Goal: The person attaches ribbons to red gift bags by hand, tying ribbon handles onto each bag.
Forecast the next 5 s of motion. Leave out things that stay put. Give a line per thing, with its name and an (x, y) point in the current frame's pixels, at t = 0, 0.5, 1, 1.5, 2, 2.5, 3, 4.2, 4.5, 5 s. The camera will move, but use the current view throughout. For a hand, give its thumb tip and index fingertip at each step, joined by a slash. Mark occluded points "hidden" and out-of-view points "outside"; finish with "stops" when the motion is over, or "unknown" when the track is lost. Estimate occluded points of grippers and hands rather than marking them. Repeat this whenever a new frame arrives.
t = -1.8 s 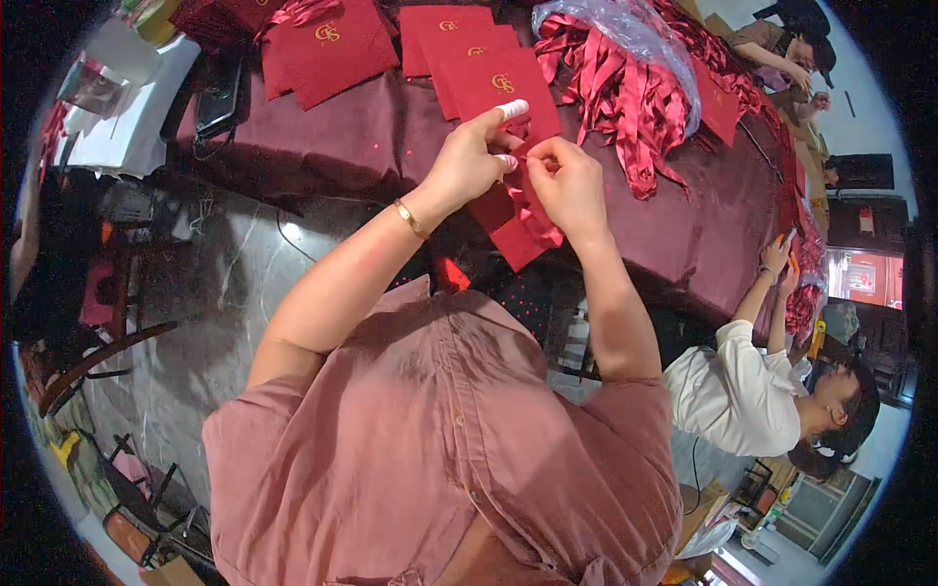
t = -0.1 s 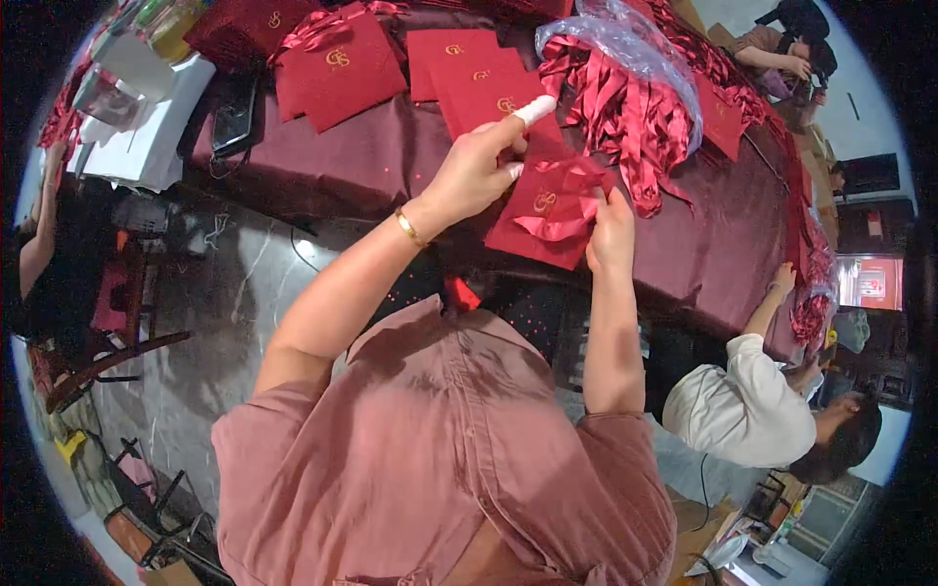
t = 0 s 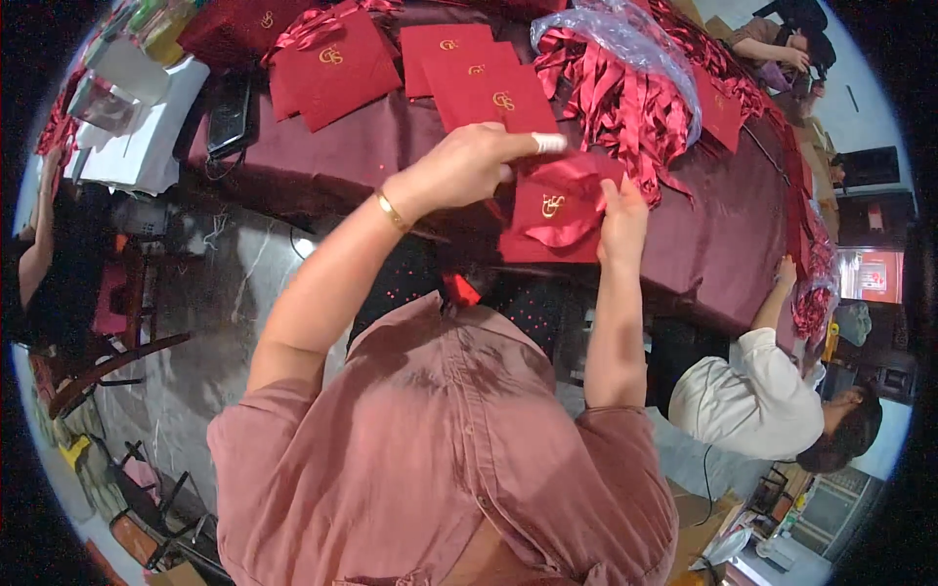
red gift bag with gold logo: (557, 209) (564, 208) (567, 206) (571, 211) (566, 208) (578, 189) (394, 70) (348, 72) stops
red gift bag with gold logo: (506, 107) (506, 107) (506, 107) (506, 107) (506, 107) (506, 107) (509, 110) (528, 182) stops
red satin ribbon: (564, 229) (567, 231) (572, 229) (573, 240) (556, 238) (477, 172) hidden hidden hidden hidden
red satin ribbon: hidden hidden hidden hidden hidden hidden hidden (616, 154) (558, 168) (573, 166)
left hand: (505, 163)/(554, 123) (503, 180)/(553, 139) (507, 224)/(549, 154) (503, 227)/(567, 176) (513, 154)/(502, 139) (430, 104)/(430, 109) (354, 93)/(294, 49) (488, 174)/(488, 113) (474, 172)/(487, 106) (481, 171)/(489, 99)
right hand: (599, 181)/(594, 170) (610, 178)/(607, 169) (617, 178)/(613, 172) (615, 188)/(611, 180) (618, 187)/(616, 184) (639, 184)/(637, 177) (489, 155)/(504, 130) (596, 159)/(599, 152) (532, 173)/(534, 166) (508, 169)/(516, 168)

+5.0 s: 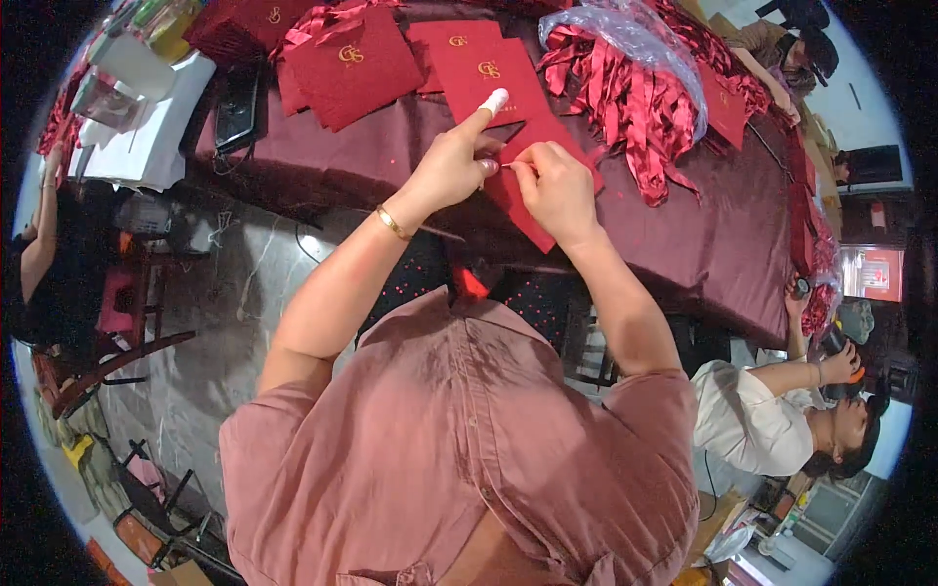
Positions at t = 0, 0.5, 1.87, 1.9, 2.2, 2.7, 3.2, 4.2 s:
red gift bag with gold logo: (536, 182) (545, 170) (535, 207) (535, 207) (531, 208) (533, 221) (532, 201) (552, 246)
red satin ribbon: (583, 161) (584, 161) (537, 191) (536, 192) (533, 193) (539, 211) (546, 192) (572, 253)
left hand: (492, 166)/(500, 94) (497, 170)/(526, 101) (519, 159)/(518, 101) (520, 160)/(518, 100) (522, 163)/(520, 96) (519, 168)/(534, 102) (505, 149)/(503, 88) (524, 212)/(578, 160)
right hand: (518, 164)/(526, 162) (521, 170)/(529, 167) (544, 149)/(549, 147) (542, 149)/(549, 148) (543, 149)/(553, 151) (536, 155)/(546, 161) (580, 146)/(576, 160) (589, 156)/(598, 185)

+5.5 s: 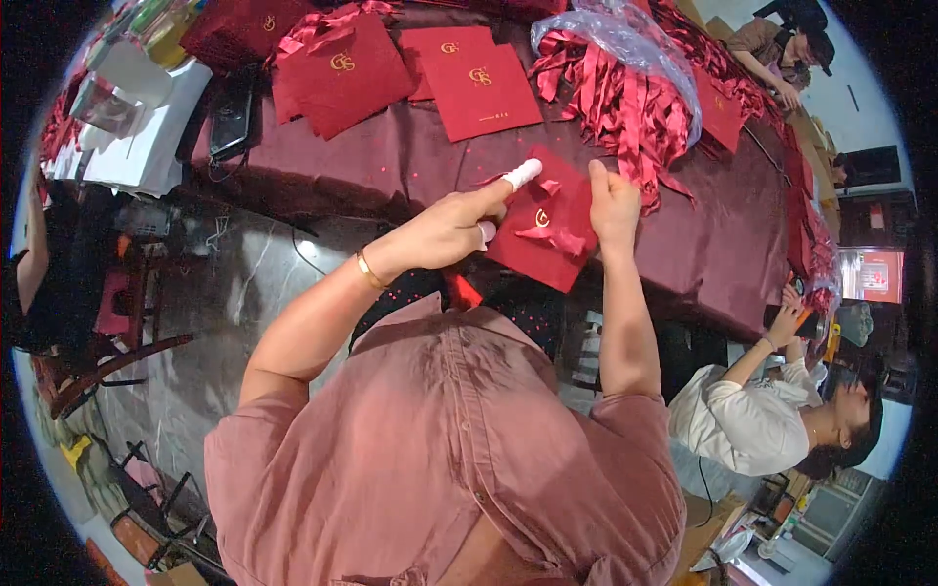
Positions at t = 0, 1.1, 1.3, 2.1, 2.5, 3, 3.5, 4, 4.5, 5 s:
red gift bag with gold logo: (545, 223) (577, 191) (553, 182) (552, 193) (547, 189) (616, 171) (527, 173) (541, 181) (554, 197) (530, 176)
red satin ribbon: (551, 236) (585, 207) (552, 208) (544, 215) (538, 206) (498, 152) (479, 125) hidden hidden hidden
red satin ribbon: hidden hidden hidden hidden hidden hidden hidden (604, 114) (588, 129) (587, 141)
left hand: (493, 231)/(532, 164) (498, 194)/(531, 143) (467, 149)/(459, 121) (476, 140)/(467, 162) (485, 142)/(481, 154) (453, 130)/(447, 135) (449, 144)/(445, 120) (496, 169)/(515, 131) (512, 164)/(527, 138) (483, 173)/(493, 129)
right hand: (595, 160)/(601, 193) (628, 144)/(618, 155) (620, 136)/(616, 163) (582, 200)/(579, 177) (573, 194)/(574, 172) (648, 192)/(658, 170) (565, 194)/(551, 166) (604, 139)/(598, 131) (599, 133)/(599, 128) (560, 157)/(557, 148)

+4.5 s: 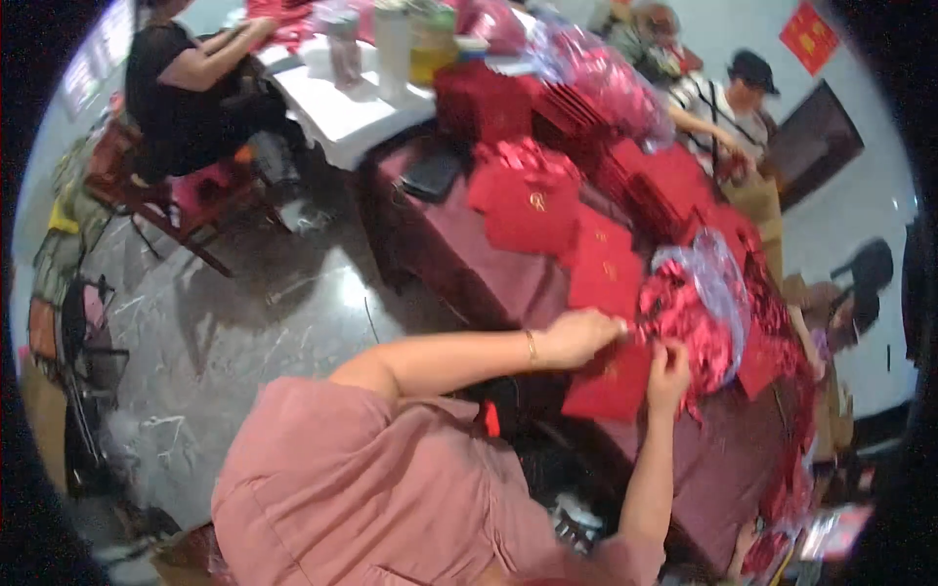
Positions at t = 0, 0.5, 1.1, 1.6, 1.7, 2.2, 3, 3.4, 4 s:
red gift bag with gold logo: (608, 378) (599, 355) (596, 369) (595, 376) (598, 379) (590, 376) (582, 381) (584, 384) (583, 391)
red satin ribbon: (655, 340) (652, 348) (634, 360) (630, 383) (634, 385) (599, 361) (597, 359) (596, 364) (588, 375)
left hand: (593, 341)/(612, 328) (569, 336)/(593, 309) (577, 344)/(610, 313) (575, 347)/(603, 318) (579, 347)/(600, 318) (577, 344)/(591, 319) (588, 340)/(609, 313) (590, 346)/(623, 314) (593, 351)/(626, 327)
right hand: (661, 346)/(662, 342) (629, 352)/(631, 345) (592, 348)/(598, 348) (587, 347)/(592, 348) (589, 346)/(592, 341) (654, 346)/(658, 355) (612, 353)/(617, 351) stops

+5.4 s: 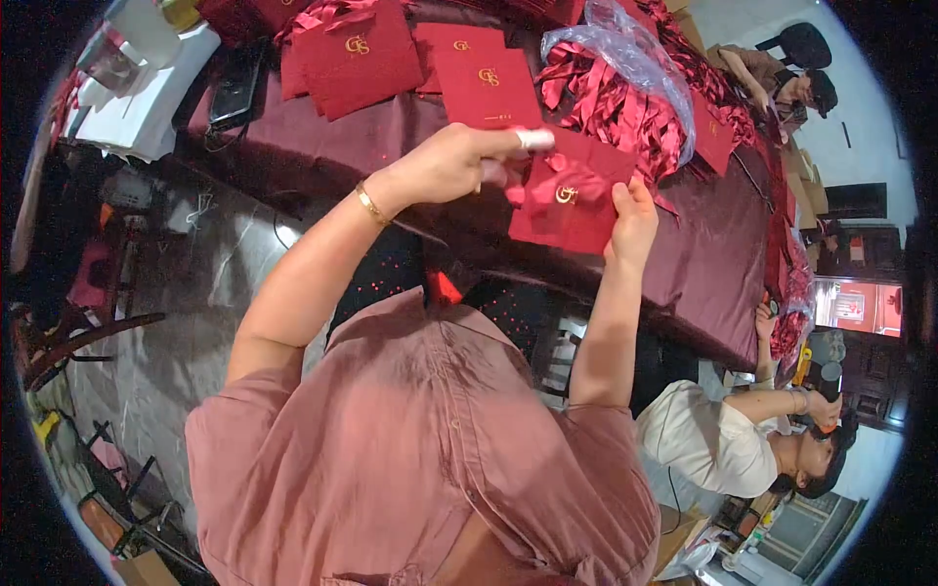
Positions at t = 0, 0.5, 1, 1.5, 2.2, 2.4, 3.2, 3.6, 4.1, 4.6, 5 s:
red gift bag with gold logo: (572, 193) (565, 192) (575, 190) (566, 191) (383, 74) (368, 77) stops
red gift bag with gold logo: (490, 88) (490, 88) (490, 88) (490, 88) (490, 88) (492, 91) (522, 187) stops
red satin ribbon: (564, 179) (563, 189) (572, 211) (560, 212) hidden hidden hidden hidden hidden hidden hidden
red satin ribbon: hidden hidden hidden hidden hidden hidden (632, 186) (657, 202) (644, 205) (607, 154) (572, 179)
left hand: (503, 171)/(541, 141) (507, 214)/(550, 159) (496, 185)/(524, 146) (503, 150)/(503, 146) (357, 97)/(298, 52) (340, 98)/(271, 63) (477, 168)/(495, 125) (475, 164)/(494, 124) (473, 171)/(493, 121) (467, 172)/(487, 121) (468, 173)/(492, 127)
right hand: (616, 180)/(619, 171) (603, 183)/(605, 172) (618, 192)/(621, 186) (609, 194)/(614, 188) (501, 116)/(510, 102) (469, 130)/(501, 94) (629, 195)/(637, 186) (677, 212)/(681, 206) (668, 208)/(673, 215) (607, 161)/(605, 158) (500, 169)/(501, 166)

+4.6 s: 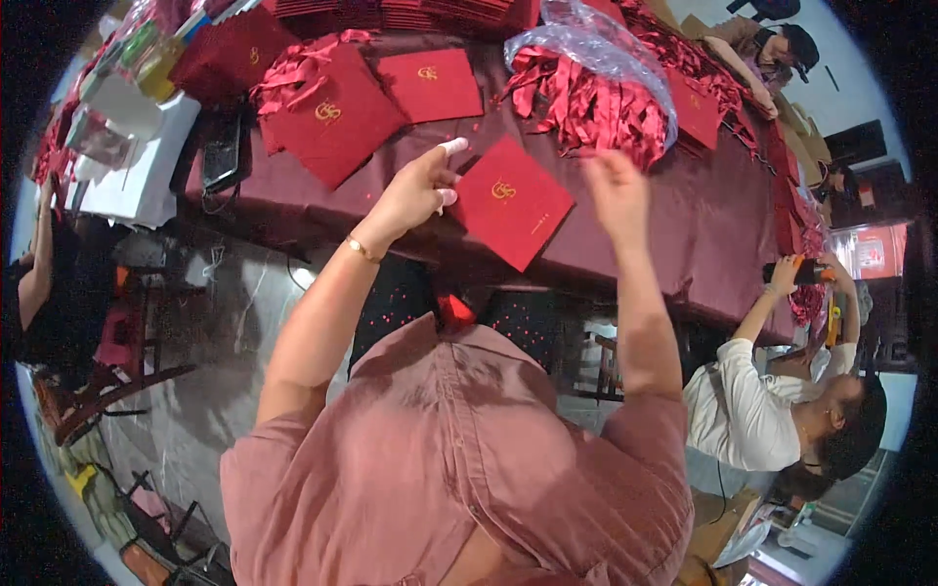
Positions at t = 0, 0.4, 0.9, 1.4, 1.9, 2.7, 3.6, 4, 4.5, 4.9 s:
red gift bag with gold logo: (511, 202) (502, 203) (498, 202) (504, 200) (501, 206) (511, 196) (509, 205) (509, 210) (508, 221) (511, 221)
red satin ribbon: (586, 152) (554, 186) (557, 188) (567, 190) (565, 192) (566, 196) (537, 225) (513, 228) (504, 237) (507, 232)
left hand: (452, 197)/(463, 144) (453, 198)/(469, 149) (457, 198)/(471, 148) (468, 192)/(477, 161) (459, 198)/(474, 153) (459, 197)/(468, 152) (474, 172)/(466, 138) (480, 178)/(481, 124) (486, 188)/(499, 127) (487, 190)/(514, 139)
right hand: (587, 160)/(585, 157) (481, 189)/(483, 186) (483, 197)/(495, 198) (479, 195)/(492, 189) (483, 194)/(491, 191) (478, 193)/(487, 196) (600, 175)/(610, 189) (538, 169)/(537, 159) (516, 171)/(521, 169) (525, 172)/(531, 170)

